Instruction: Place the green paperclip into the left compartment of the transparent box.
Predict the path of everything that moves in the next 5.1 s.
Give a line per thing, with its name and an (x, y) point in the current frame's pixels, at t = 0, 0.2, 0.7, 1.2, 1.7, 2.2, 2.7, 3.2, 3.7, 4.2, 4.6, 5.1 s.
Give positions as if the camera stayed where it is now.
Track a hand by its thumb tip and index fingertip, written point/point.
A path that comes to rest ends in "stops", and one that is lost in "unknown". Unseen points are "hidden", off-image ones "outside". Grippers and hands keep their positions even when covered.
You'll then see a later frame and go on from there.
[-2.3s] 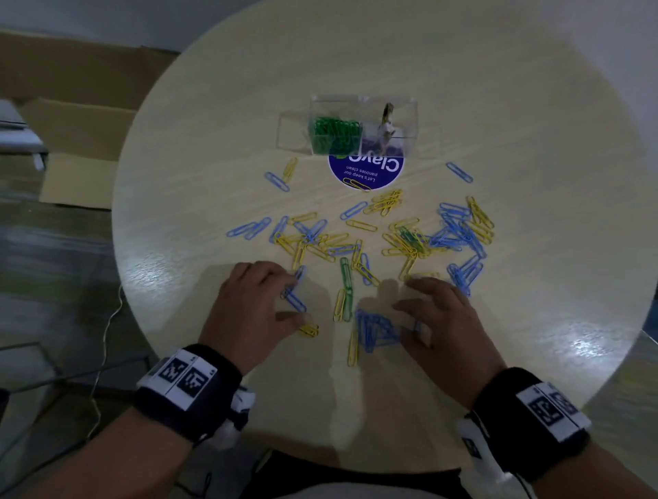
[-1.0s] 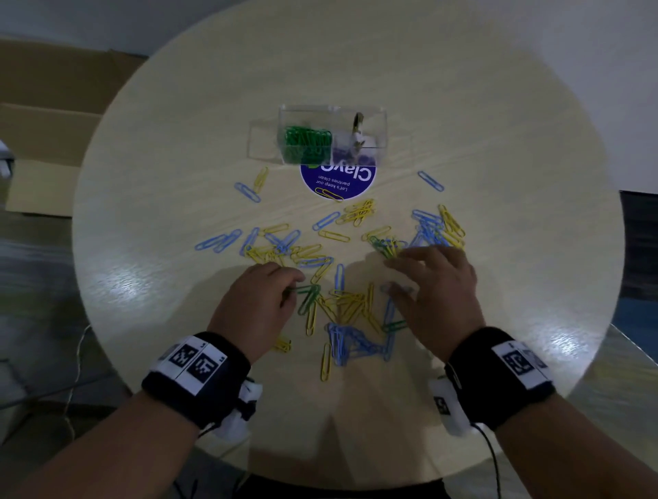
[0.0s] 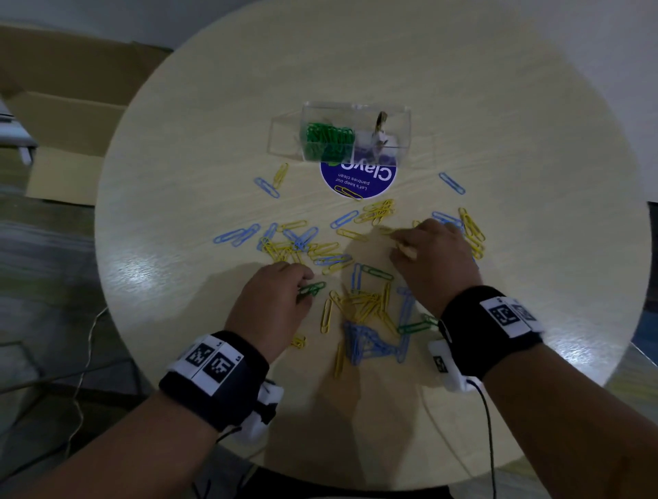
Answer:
green paperclip bunch: (311, 289) (310, 291) hidden hidden hidden hidden (291, 319) (291, 343) (291, 324) (357, 363) (410, 395) (352, 277)
green paperclip bunch: (377, 273) (370, 272) (438, 325) (444, 324) (428, 323) (432, 314) (424, 320) (451, 268) (451, 342) (456, 339) (444, 326) (430, 253)
green paperclip: (413, 328) (413, 328) (413, 328) (413, 328) (413, 328) (413, 328) (425, 321) (425, 358) (424, 397) (416, 396) (410, 395) (351, 278)
left hand: (310, 302)/(312, 284) (306, 303)/(306, 293) (357, 338)/(396, 317) (336, 312)/(376, 288) (328, 307)/(363, 295) (315, 299)/(339, 267) (288, 329)/(296, 316) (288, 355)/(297, 339) (285, 337)/(295, 323) (418, 400)/(429, 404) (372, 388)/(384, 388) (360, 284)/(364, 275)
right hand: (394, 255)/(394, 247) (377, 280)/(380, 274) (463, 328)/(441, 298) (468, 340)/(461, 328) (426, 348)/(431, 324) (443, 329)/(441, 322) (430, 336)/(437, 334) (456, 282)/(459, 281) (456, 364)/(459, 358) (460, 364)/(462, 351) (448, 344)/(450, 335) (431, 265)/(433, 260)

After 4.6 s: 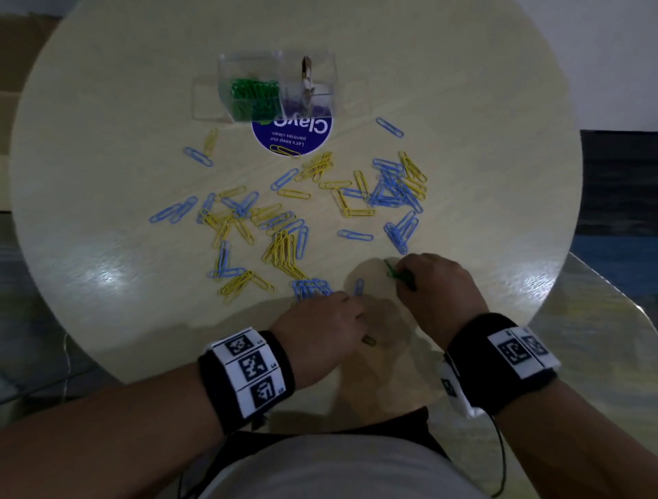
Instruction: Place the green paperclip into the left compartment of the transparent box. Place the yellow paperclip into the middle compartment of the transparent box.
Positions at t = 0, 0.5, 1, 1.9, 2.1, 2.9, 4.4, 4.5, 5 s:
green paperclip bunch: (368, 340) (291, 233) hidden hidden hidden hidden hidden hidden hidden
green paperclip bunch: (393, 270) (366, 198) (262, 58) hidden hidden hidden hidden hidden hidden
green paperclip: (368, 340) (292, 235) hidden hidden hidden hidden hidden hidden hidden
yellow paperclip bunch: (316, 167) (316, 167) (316, 167) (316, 167) (316, 167) (320, 166) (324, 187) (319, 180) (290, 78)
yellow paperclip bunch: hidden hidden hidden hidden hidden (392, 190) (406, 193) (409, 189) (371, 112)
blue paperclip bunch: (394, 187) (394, 187) (394, 187) (394, 187) (388, 186) (355, 251) stops
left hand: (331, 339)/(342, 337) (300, 239)/(303, 230) (225, 62)/(224, 57) (280, 314)/(283, 279) (248, 259)/(259, 233) (289, 176)/(304, 166) (316, 180)/(310, 178) (314, 175)/(310, 173) (280, 60)/(279, 72)
right hand: (399, 286)/(400, 278) (370, 211)/(370, 205) (263, 73)/(272, 82) (339, 312)/(335, 270) (385, 216)/(399, 185) (392, 195)/(394, 186) (418, 198)/(407, 194) (418, 197)/(409, 190) (376, 128)/(374, 119)

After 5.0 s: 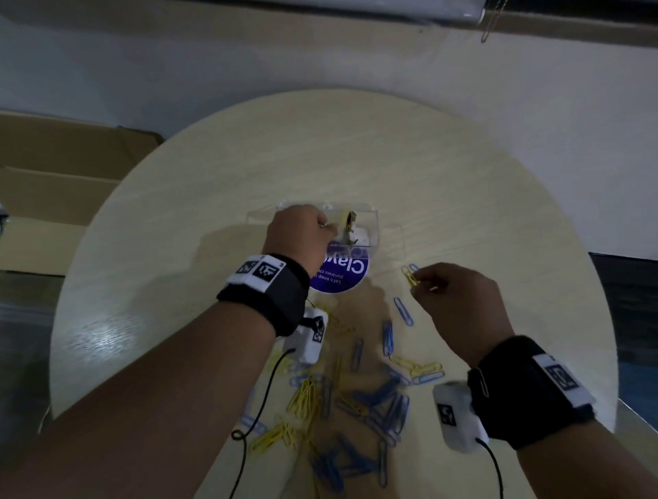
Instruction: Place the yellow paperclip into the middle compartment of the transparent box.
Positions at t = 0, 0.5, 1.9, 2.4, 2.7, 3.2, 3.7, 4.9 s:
yellow paperclip bunch: (411, 277) (337, 233) hidden hidden hidden hidden hidden hidden
yellow paperclip bunch: hidden hidden hidden (258, 328) (244, 351) (247, 359) (286, 247) hidden
yellow paperclip bunch: hidden hidden (341, 314) (335, 335) (309, 340) (318, 351) (375, 306) hidden
left hand: (331, 220)/(328, 226) (281, 235)/(287, 238) (255, 313)/(264, 309) (251, 328)/(256, 324) (239, 361)/(244, 350) (243, 368)/(246, 358) (282, 259)/(284, 250) (235, 409)/(245, 395)
right hand: (415, 292)/(413, 283) (340, 224)/(345, 222) (353, 313)/(346, 310) (344, 341)/(335, 332) (319, 350)/(314, 341) (322, 357)/(322, 346) (376, 319)/(379, 315) (348, 335)/(344, 321)

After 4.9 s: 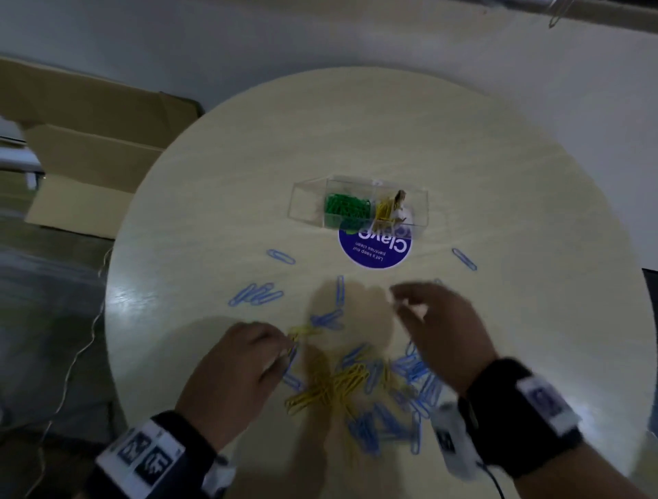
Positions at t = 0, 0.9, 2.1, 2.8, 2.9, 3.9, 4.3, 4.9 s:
yellow paperclip bunch: (299, 334) (278, 313) (305, 373) hidden hidden (392, 203) hidden hidden
yellow paperclip bunch: hidden (331, 362) (372, 342) (340, 380) (342, 378) (421, 205) hidden hidden
left hand: (283, 364)/(291, 353) (283, 325)/(274, 319) (299, 378)/(303, 369) (263, 456)/(280, 423) (264, 433)/(273, 420) (392, 183)/(384, 185) (331, 196)/(338, 193) (243, 367)/(249, 351)
right hand: (397, 306)/(393, 293) (343, 368)/(333, 358) (386, 352)/(378, 348) (354, 378)/(346, 369) (360, 380)/(346, 368) (421, 214)/(427, 209) (413, 195)/(409, 193) (342, 420)/(340, 367)

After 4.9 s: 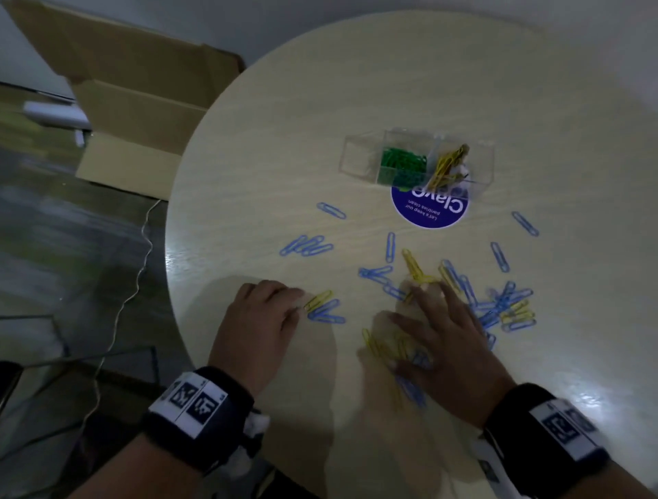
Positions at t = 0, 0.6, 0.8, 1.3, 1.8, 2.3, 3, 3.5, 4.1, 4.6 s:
yellow paperclip bunch: (318, 301) (375, 286) (377, 302) (381, 345) (406, 265) (435, 174) hidden hidden hidden hidden
yellow paperclip bunch: (416, 270) (412, 267) (417, 268) (416, 251) (411, 264) (511, 180) (457, 154) hidden hidden hidden
yellow paperclip bunch: (517, 314) (517, 314) (517, 314) (517, 314) (517, 314) (517, 314) (517, 314) (517, 314) (507, 307) (499, 300)
left hand: (297, 312)/(301, 298) (366, 290)/(369, 290) (358, 276)/(360, 277) (368, 352)/(372, 347) (339, 372)/(355, 357) (430, 185)/(432, 183) (410, 142)/(419, 136) (372, 345)/(380, 330) (377, 330)/(384, 322) (387, 314)/(394, 284)
right hand: (392, 368)/(390, 321) (410, 264)/(421, 264) (421, 261)/(423, 266) (417, 254)/(423, 248) (420, 272)/(421, 265) (510, 192)/(513, 185) (473, 144)/(470, 138) (460, 357)/(454, 333) (523, 336)/(510, 312) (439, 369)/(436, 313)

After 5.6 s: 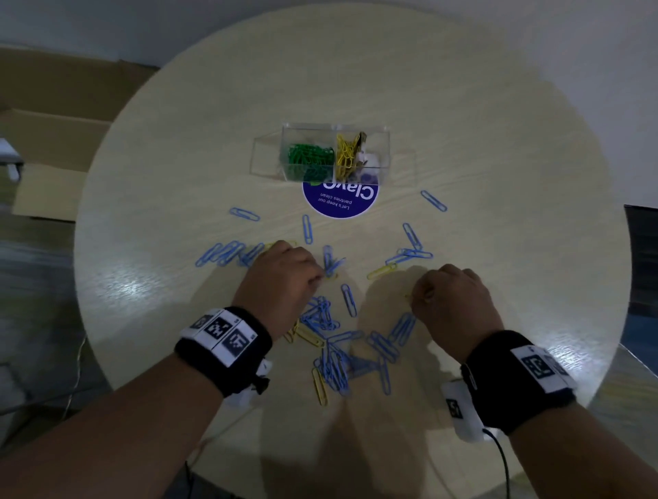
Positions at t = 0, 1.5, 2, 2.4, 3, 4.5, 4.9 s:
yellow paperclip bunch: hidden (293, 276) (319, 203) (343, 134) hidden hidden hidden
yellow paperclip bunch: (413, 298) (371, 258) (394, 224) (411, 188) (348, 139) hidden hidden
left hand: (318, 280)/(318, 280) (279, 283)/(284, 273) (271, 310)/(276, 295) (338, 146)/(338, 148) (294, 134)/(299, 131) (267, 313)/(283, 307) (255, 341)/(275, 322)
right hand: (419, 309)/(420, 304) (373, 268)/(370, 253) (397, 239)/(401, 235) (412, 202)/(419, 191) (353, 137)/(354, 141) (333, 337)/(323, 321) (339, 334)/(334, 304)

